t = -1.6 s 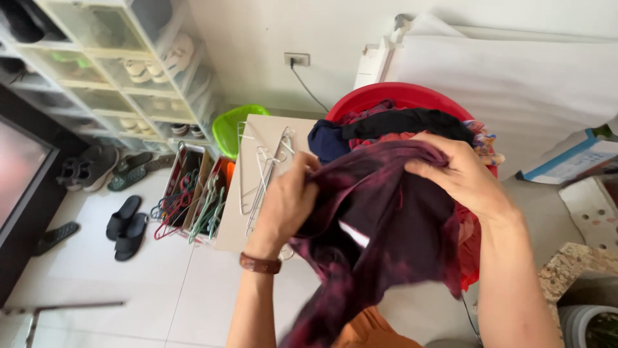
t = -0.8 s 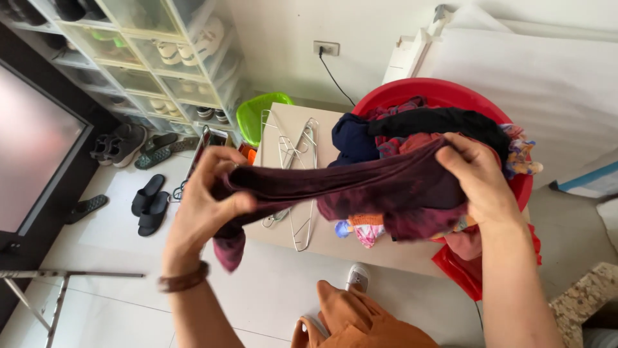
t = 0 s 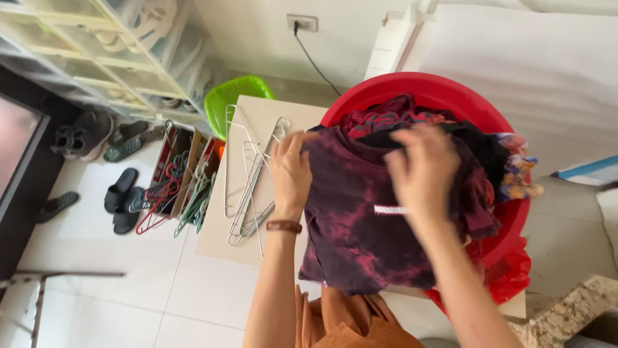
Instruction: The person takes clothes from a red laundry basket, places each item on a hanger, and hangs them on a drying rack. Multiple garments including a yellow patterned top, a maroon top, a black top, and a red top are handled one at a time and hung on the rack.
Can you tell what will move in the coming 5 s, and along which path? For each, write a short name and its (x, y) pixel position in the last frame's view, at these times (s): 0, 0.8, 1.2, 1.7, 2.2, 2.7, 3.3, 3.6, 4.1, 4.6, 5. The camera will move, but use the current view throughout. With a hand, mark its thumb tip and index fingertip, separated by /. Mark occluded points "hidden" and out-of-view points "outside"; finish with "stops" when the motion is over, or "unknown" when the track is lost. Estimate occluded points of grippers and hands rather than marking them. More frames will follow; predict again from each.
maroon tie-dye T-shirt: (381, 213) (385, 218) (385, 218) (385, 218) (385, 218) (385, 218) (385, 218) (389, 225) (382, 219) stops
silver wire hanger: (259, 193) (259, 193) (270, 196) (261, 188) (271, 177) (230, 145) (299, 135) (436, 158) (489, 167) (500, 164) (478, 153)
left hand: (308, 155)/(317, 135) (235, 200)/(233, 189) (231, 192)/(231, 183) (228, 189)/(230, 183) (229, 189)/(231, 183) (224, 172)/(226, 167) (267, 135)/(285, 132) (338, 149)/(327, 138) (344, 146)/(342, 136) (334, 144)/(329, 127) (335, 147)/(331, 130)
right hand: (389, 154)/(394, 136) (239, 208)/(233, 195) (270, 218)/(281, 215) (265, 196)/(269, 197) (278, 185)/(283, 179) (234, 165)/(237, 157) (315, 138)/(315, 131) (450, 160)/(455, 148) (520, 169)/(524, 166) (516, 153)/(523, 145) (500, 139)/(501, 132)

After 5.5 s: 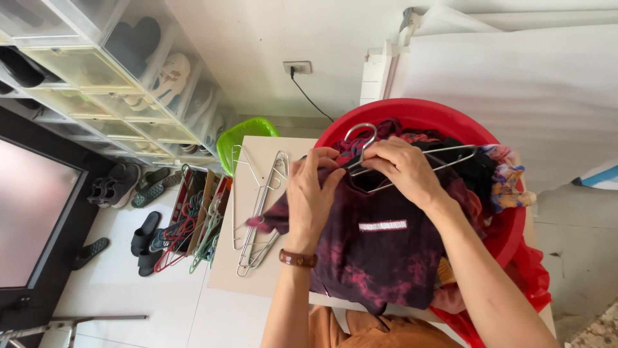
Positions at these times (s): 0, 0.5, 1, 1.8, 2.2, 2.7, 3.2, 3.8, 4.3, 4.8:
maroon tie-dye T-shirt: (372, 237) (371, 237) (344, 245) outside outside outside outside outside outside outside
silver wire hanger: (365, 169) (332, 151) (264, 190) outside outside outside outside outside outside outside
left hand: (346, 171)/(338, 153) (312, 160)/(312, 158) (246, 192)/(242, 190) outside outside outside outside outside outside outside
right hand: (366, 163)/(364, 158) (394, 176)/(396, 176) (373, 200)/(372, 189) outside outside outside outside outside outside outside

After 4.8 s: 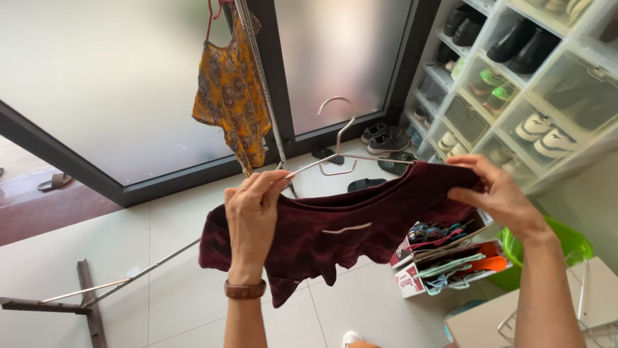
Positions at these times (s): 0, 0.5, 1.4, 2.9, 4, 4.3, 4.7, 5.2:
maroon tie-dye T-shirt: (333, 227) (333, 232) (154, 109) (183, 56) hidden hidden hidden hidden
silver wire hanger: (338, 164) (327, 174) outside hidden hidden hidden hidden hidden
left hand: (289, 179)/(291, 173) (279, 184)/(280, 185) (144, 12)/outside (274, 116)/(280, 104) outside outside outside outside
right hand: (449, 198)/(447, 160) (457, 165)/(443, 148) (178, 50)/(177, 51) (306, 169)/(309, 151) outside outside outside unknown

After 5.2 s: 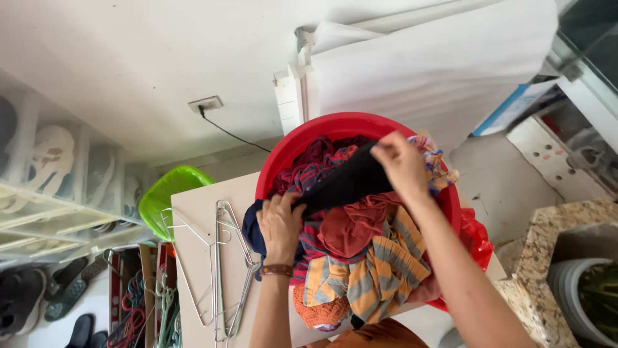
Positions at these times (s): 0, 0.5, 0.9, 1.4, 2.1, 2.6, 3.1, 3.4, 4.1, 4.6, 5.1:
black top with sequined floral print: (348, 181) (359, 133) (343, 227) (344, 208) (340, 222) (309, 184) outside outside (356, 249) (337, 239) (331, 244)
left hand: (305, 208)/(298, 197) (269, 155)/(270, 132) (248, 286)/(256, 251) (282, 272)/(281, 283) (317, 268)/(255, 258) (194, 230)/(185, 204) unknown
right hand: (371, 149)/(376, 144) (457, 82)/(455, 79) (443, 228)/(425, 219) (307, 237)/(302, 231) (261, 229)/(243, 220) (379, 89)/(402, 81) (554, 248)/(507, 202) outside (425, 170)/(427, 173) (392, 266)/(400, 265) (425, 274)/(431, 274)

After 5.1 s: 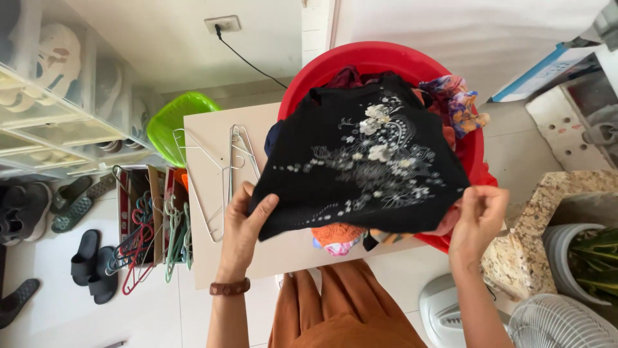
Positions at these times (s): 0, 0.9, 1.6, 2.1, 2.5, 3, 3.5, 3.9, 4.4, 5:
black top with sequined floral print: (362, 162) (369, 163) (369, 163) (369, 163) (369, 163) (369, 163) (369, 163) (369, 163) (369, 163) (374, 178)
silver wire hanger: (243, 188) (243, 188) (243, 188) (243, 188) (238, 179) (239, 179) (264, 206) (264, 213) (241, 168) (467, 91)
left hand: (273, 201)/(260, 209) (254, 258)/(254, 243) (210, 213)/(213, 206) (218, 197)/(214, 189) (215, 186)/(220, 183) (216, 190)/(223, 186) (243, 206)/(249, 203) (242, 221)/(249, 217) (213, 198)/(224, 189) (339, 99)/(326, 91)
right hand: (469, 191)/(474, 193) (361, 211)/(371, 201) (305, 160)/(312, 139) (297, 151)/(308, 133) (301, 154)/(309, 135) (303, 156)/(311, 135) (311, 163)/(316, 143) (312, 165)/(317, 144) (286, 157)/(289, 140) (509, 56)/(503, 49)

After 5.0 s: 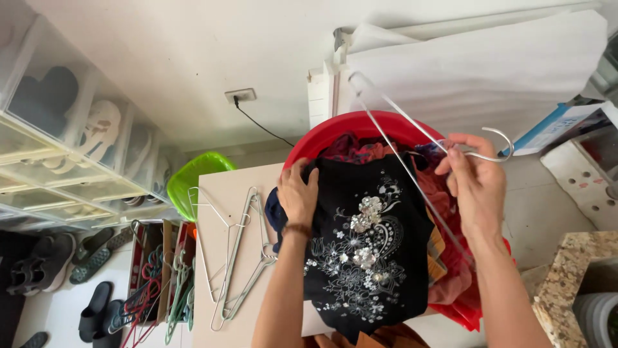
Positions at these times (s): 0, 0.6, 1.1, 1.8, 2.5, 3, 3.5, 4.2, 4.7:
black top with sequined floral print: (365, 242) (358, 239) (358, 248) (361, 255) (349, 246) (351, 250) (352, 251) (342, 253) (280, 301)
silver wire hanger: (435, 169) (434, 173) (393, 183) (338, 174) (294, 196) (294, 201) (279, 207) (271, 236) (136, 331)
left hand: (318, 172)/(307, 164) (316, 163)/(314, 158) (334, 193)/(325, 148) (309, 211)/(305, 209) (268, 222)/(261, 228) (266, 227)/(256, 230) (250, 237)/(245, 241) (233, 263)/(227, 266) outside
right hand: (452, 149)/(446, 142) (440, 157)/(435, 152) (394, 166)/(393, 161) (418, 171)/(418, 169) (388, 160)/(391, 158) (416, 163)/(416, 157) (430, 160)/(413, 160) (378, 179)/(378, 168) (280, 258)/(270, 247)

